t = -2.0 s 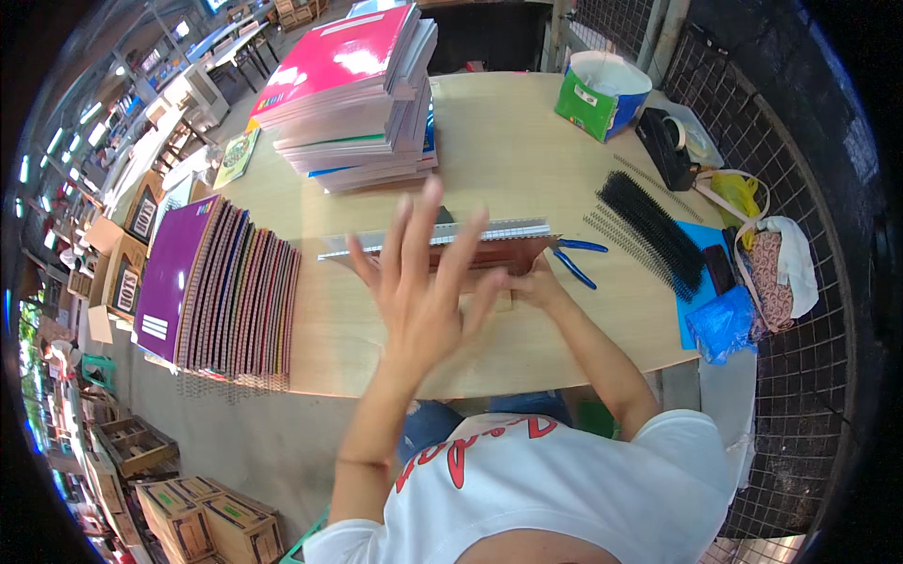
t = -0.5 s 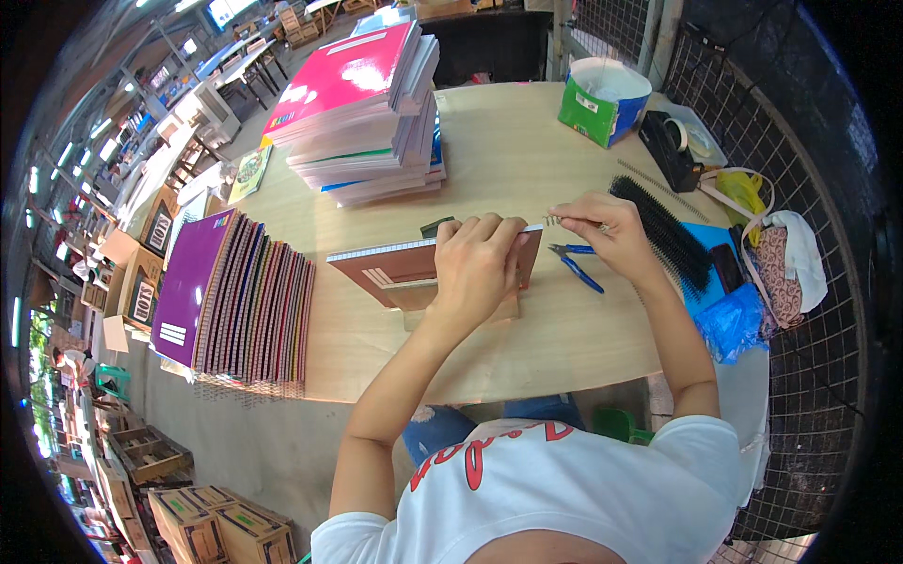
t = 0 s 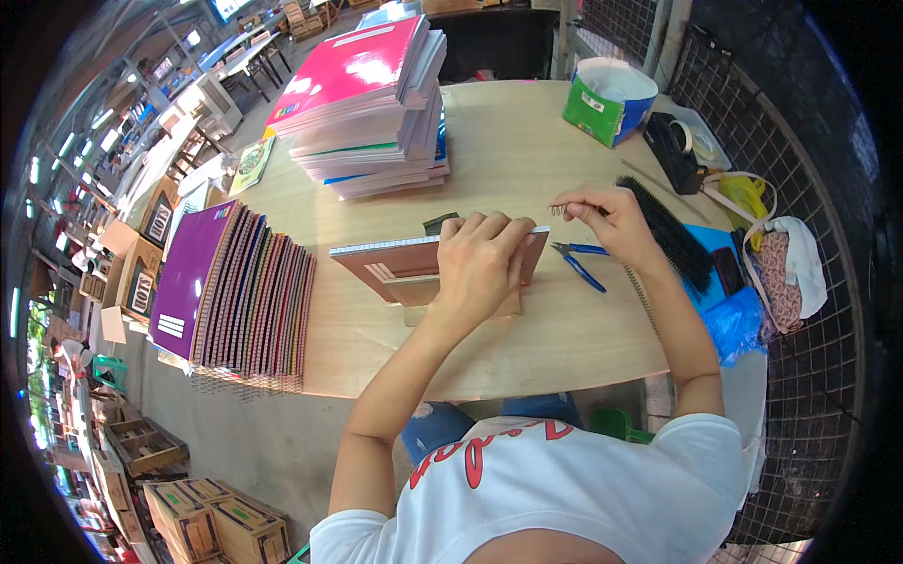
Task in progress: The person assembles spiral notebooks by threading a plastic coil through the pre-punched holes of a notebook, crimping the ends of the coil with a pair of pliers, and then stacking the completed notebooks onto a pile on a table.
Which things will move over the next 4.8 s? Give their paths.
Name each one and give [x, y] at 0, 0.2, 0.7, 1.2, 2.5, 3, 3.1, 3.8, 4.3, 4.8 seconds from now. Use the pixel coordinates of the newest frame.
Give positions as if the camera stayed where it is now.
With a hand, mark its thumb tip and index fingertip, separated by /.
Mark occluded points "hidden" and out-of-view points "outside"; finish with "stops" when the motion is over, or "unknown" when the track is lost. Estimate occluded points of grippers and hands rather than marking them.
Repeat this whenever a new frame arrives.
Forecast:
brown notebook: [427, 265] [424, 265] [421, 266] [428, 263] [429, 278] [409, 277] [413, 271] [415, 273] [414, 273] [453, 274]
black spiral coil: [600, 214] [594, 226] [587, 232] [594, 240] [597, 268] [604, 259] [617, 269] [612, 277] [604, 278] [574, 272]
dark green rubber pad: [439, 223] [439, 223] [439, 223] [439, 223] [439, 223] [526, 217] [551, 252] [535, 241] [544, 229] [515, 242]
left hand: [526, 237]/[527, 230] [523, 238]/[524, 231] [532, 245]/[530, 237] [528, 241]/[528, 231] [542, 291]/[541, 279] [515, 283]/[506, 274] [516, 280]/[505, 271] [514, 279]/[494, 222] [516, 276]/[483, 209] [467, 270]/[426, 249]
right hand: [569, 215]/[556, 209] [560, 231]/[550, 223] [570, 239]/[568, 229] [556, 245]/[558, 231] [532, 259]/[531, 243] [527, 238]/[498, 226] [563, 258]/[532, 250] [553, 252]/[529, 245] [545, 240]/[527, 240] [508, 239]/[497, 237]

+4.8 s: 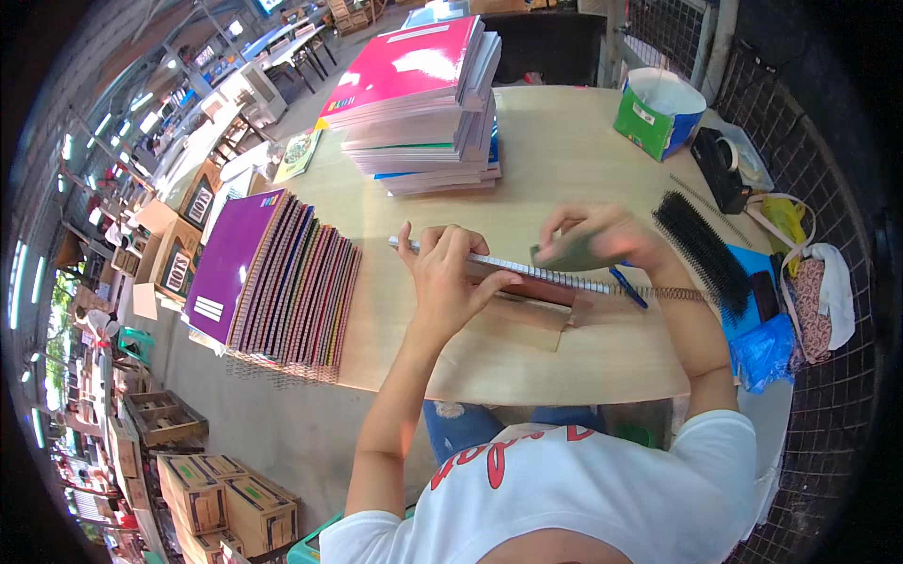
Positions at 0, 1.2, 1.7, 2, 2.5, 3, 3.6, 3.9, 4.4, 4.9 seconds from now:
brown notebook: [505, 279] [518, 282] [520, 269] [525, 265] [527, 259] [520, 265] [523, 263] [523, 267] stops
black spiral coil: [628, 289] [521, 256] [521, 244] [526, 234] [528, 227] [525, 236] [521, 230] [523, 238] stops
dark green rubber pad: [571, 254] hidden hidden [517, 212] [520, 199] [517, 200] [513, 201] [505, 203] [510, 204] [514, 204]
left hand: [520, 277]/[481, 253] [486, 258]/[426, 228] [462, 243]/[437, 229] [461, 237]/[440, 227] [454, 235]/[443, 225] [444, 234]/[437, 229] [454, 236]/[443, 230] [453, 238]/[441, 232] [464, 240]/[451, 233] [464, 249]/[450, 240]
right hand: [564, 249]/[551, 246] [548, 211]/[537, 204] [542, 206]/[524, 201] [539, 201]/[521, 201] [526, 190]/[503, 193] [520, 185]/[492, 197] [524, 175]/[493, 185] [522, 163]/[492, 176] [527, 183]/[511, 186] [516, 195]/[495, 192]

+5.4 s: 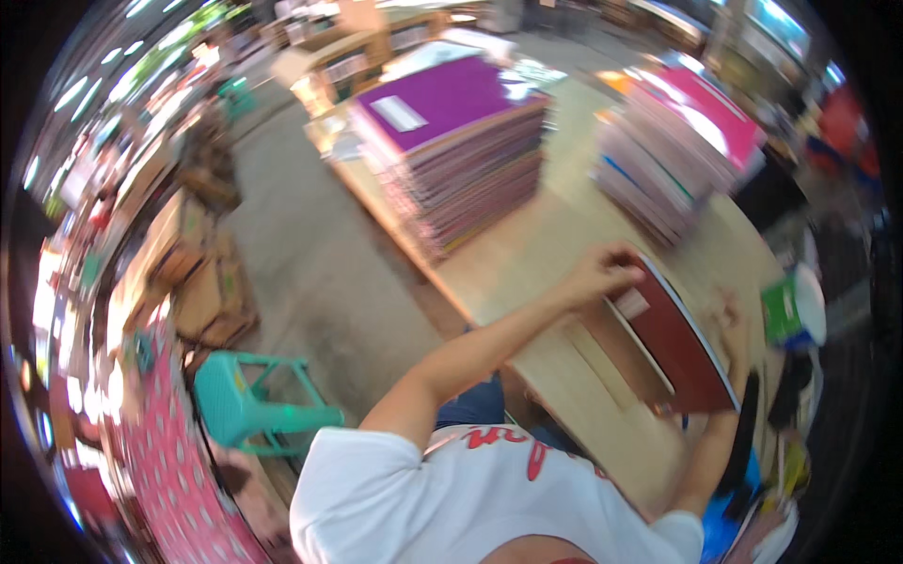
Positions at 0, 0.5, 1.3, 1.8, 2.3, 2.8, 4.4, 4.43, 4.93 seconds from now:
brown notebook: [674, 336] [674, 357] [678, 350] [676, 352] [682, 346] [697, 169] [445, 100] stops
black spiral coil: [691, 324] [688, 339] [692, 333] [691, 337] [695, 319] [761, 277] [473, 122] stops
dark green rubber pad: [686, 288] [668, 299] stops
blue-handled pliers: hidden [685, 416] [752, 289] [704, 232] [736, 264] [836, 181] [724, 328] [720, 334] [756, 375]
wooden notebook stand: [618, 355] [618, 355] [618, 355] [618, 355] [618, 355] [618, 355] [618, 355] [618, 355] [638, 350]
left hand: [639, 276]/[641, 262] [646, 276]/[639, 272] [649, 279]/[652, 257] [651, 282]/[652, 249] [654, 281]/[647, 238] [624, 230]/[545, 142] [686, 151]/[704, 123] [698, 159]/[721, 134] [714, 163]/[738, 167]
right hand: [736, 316]/[735, 308] [686, 410]/[710, 399] [743, 299]/[760, 260] [689, 261]/[676, 245] [707, 295]/[724, 263] [790, 166]/[811, 110] [704, 330]/[727, 313] [699, 340]/[721, 324] [658, 384]/[672, 347]

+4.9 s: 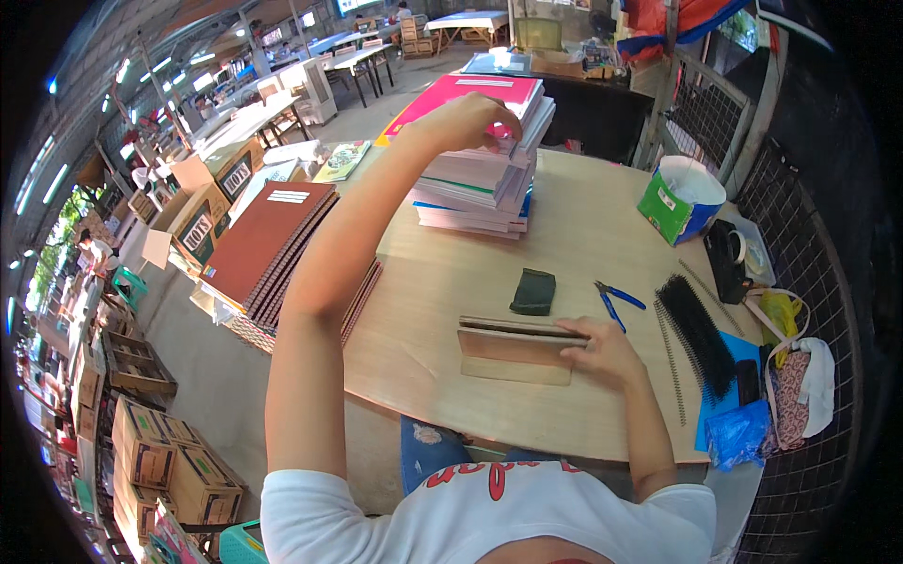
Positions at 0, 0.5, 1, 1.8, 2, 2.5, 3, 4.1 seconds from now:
pink notebook: [473, 99] [477, 101] [486, 82] [467, 278] [453, 289] [495, 302] [501, 314] [514, 320]
left hand: [492, 151]/[516, 137] [493, 138]/[517, 133] [500, 27]/outside [421, 310]/[413, 291] [416, 317]/[408, 300] [445, 333]/[440, 315] [447, 349]/[444, 338] [478, 357]/[423, 317]
right hand: [565, 362]/[558, 324] [564, 320]/[565, 269] [468, 67]/[492, 64] [548, 272]/[542, 258] [531, 276]/[522, 264] [584, 291]/[574, 274] [595, 284]/[583, 273] [633, 323]/[638, 320]

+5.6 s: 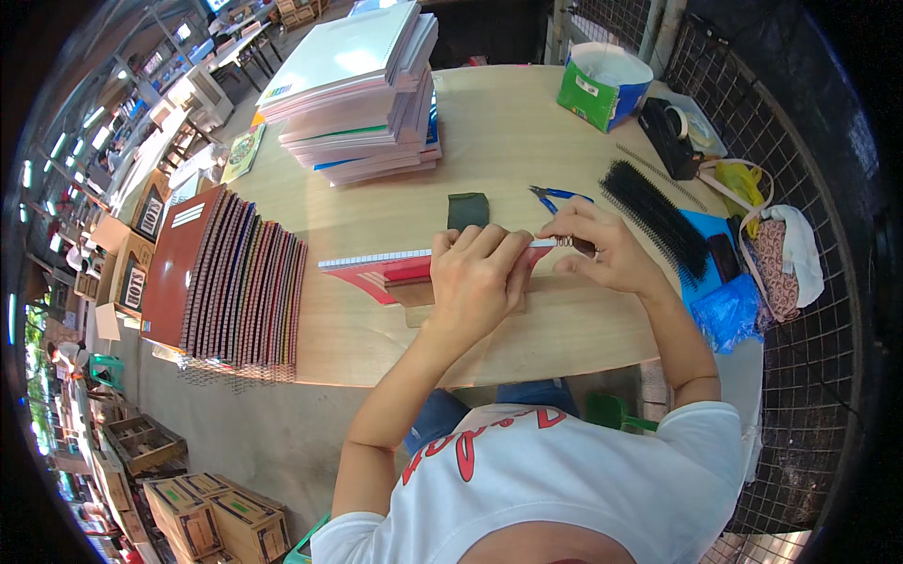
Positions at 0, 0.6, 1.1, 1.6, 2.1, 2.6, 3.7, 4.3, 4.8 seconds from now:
pink notebook: [423, 272] [425, 281] [426, 275] [426, 273] [416, 273] [415, 271] [450, 274] [439, 266] [446, 272]
black spiral coil: [593, 248] [600, 266] [595, 246] [604, 270] [613, 261] [615, 277] [612, 278] [580, 253] [547, 291]
dark green rubber pad: [468, 211] [468, 211] [468, 211] [468, 211] [552, 208] [549, 245] [569, 213] [509, 228] [482, 247]
left hand: [524, 253]/[525, 244] [528, 274]/[528, 271] [527, 256]/[528, 252] [551, 273]/[542, 265] [514, 274]/[504, 261] [514, 270]/[496, 224] [497, 267]/[466, 248] [502, 273]/[460, 210] [414, 255]/[341, 232]
right hand: [559, 249]/[547, 235] [573, 276]/[567, 264] [559, 261]/[555, 245] [550, 237]/[554, 221] [527, 233]/[505, 215] [589, 251]/[546, 253] [607, 211]/[537, 205] [511, 241]/[516, 227] [492, 251]/[477, 237]

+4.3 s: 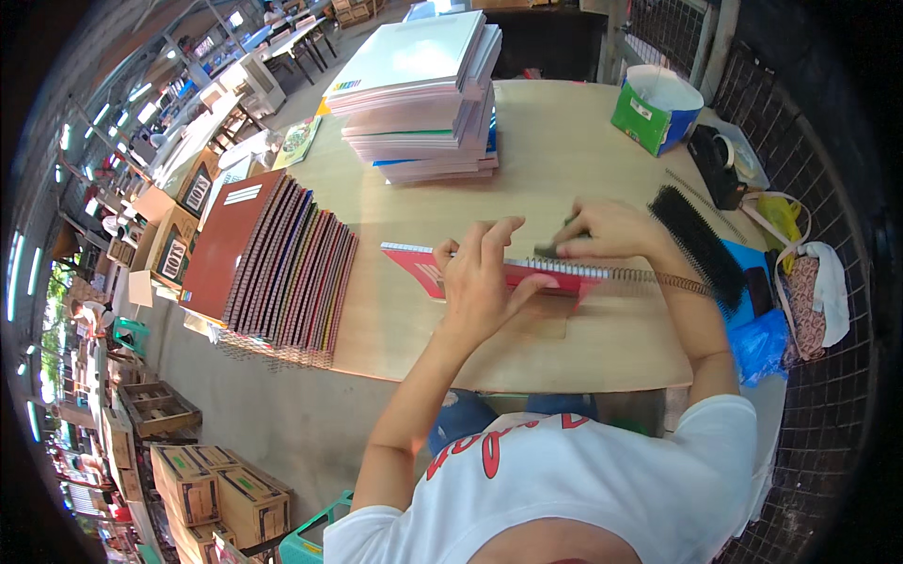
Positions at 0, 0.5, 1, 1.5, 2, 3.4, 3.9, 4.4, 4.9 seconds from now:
black spiral coil: [628, 275] [595, 308] [576, 271] [573, 285] [556, 272] [528, 269] [521, 270] [516, 259] [514, 257]
dark green rubber pad: [562, 245] [536, 261] [516, 242] [504, 245] [473, 241] [453, 242] [441, 242] [475, 240] [475, 240]
left hand: [552, 288]/[519, 224] [469, 262]/[401, 232] [475, 260]/[415, 241] [474, 264]/[415, 239] [474, 264]/[406, 235] [419, 252]/[397, 242] [422, 256]/[391, 238] [416, 258]/[402, 239] [403, 254]/[409, 242]
right hand: [562, 258]/[567, 245] [545, 265]/[529, 251] [525, 238]/[504, 244] [513, 254]/[497, 236] [485, 233]/[475, 230] [454, 225]/[472, 243] [437, 238]/[470, 246] [500, 257]/[483, 227] [611, 228]/[619, 194]

